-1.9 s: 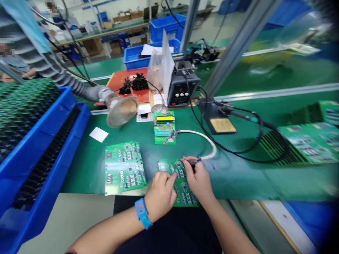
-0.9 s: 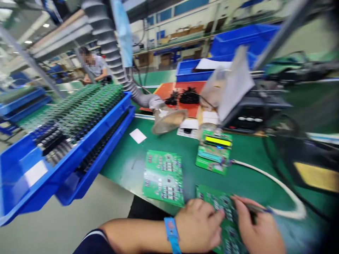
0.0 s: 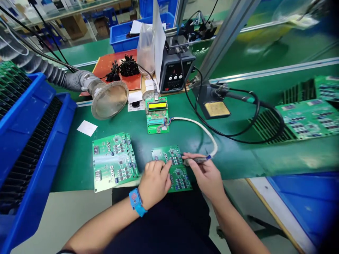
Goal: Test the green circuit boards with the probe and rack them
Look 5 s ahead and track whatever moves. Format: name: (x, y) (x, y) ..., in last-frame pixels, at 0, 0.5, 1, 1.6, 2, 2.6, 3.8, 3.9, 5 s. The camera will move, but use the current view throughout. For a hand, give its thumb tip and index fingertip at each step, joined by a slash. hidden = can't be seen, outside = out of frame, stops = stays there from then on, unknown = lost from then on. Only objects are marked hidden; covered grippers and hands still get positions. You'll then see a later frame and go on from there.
test probe with white cable: (197, 160) (198, 170) (197, 171) (197, 170) (197, 170) (198, 170) (189, 146) (189, 145) (186, 144)
green circuit board: (172, 169) (172, 168) (171, 169) (172, 168) (172, 168) (173, 169) (169, 178) (169, 180) (172, 193)
left hand: (166, 174)/(171, 161) (166, 174)/(171, 161) (166, 175)/(172, 161) (189, 202)/(173, 153) (188, 199)/(173, 152) (191, 203)/(173, 152) (181, 209)/(170, 160) unknown
right hand: (190, 159)/(187, 156) (188, 169)/(185, 168) (187, 170)/(184, 168) (187, 171)/(184, 168) (187, 171)/(184, 169) (188, 171)/(185, 169) (180, 146)/(179, 144) (180, 146)/(179, 144) (177, 145)/(176, 146)

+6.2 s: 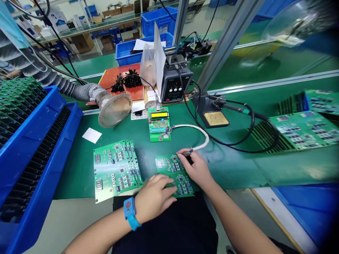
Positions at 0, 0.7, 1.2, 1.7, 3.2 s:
test probe with white cable: (187, 153) (187, 153) (195, 159) (198, 174) (195, 174)
left hand: (178, 201)/(179, 192) (172, 171)/(174, 169) (173, 171)/(175, 168) (174, 171)/(176, 168) (189, 195)/(175, 161)
right hand: (180, 155)/(179, 155) (180, 155)/(179, 155) (186, 160)/(185, 158) (188, 175)/(186, 173) (188, 176)/(185, 175)

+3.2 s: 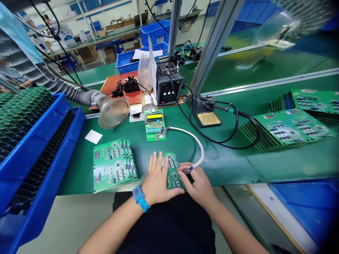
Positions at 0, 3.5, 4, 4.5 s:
green circuit board: (169, 171) outside outside outside
left hand: (183, 190)/(170, 159) outside unknown

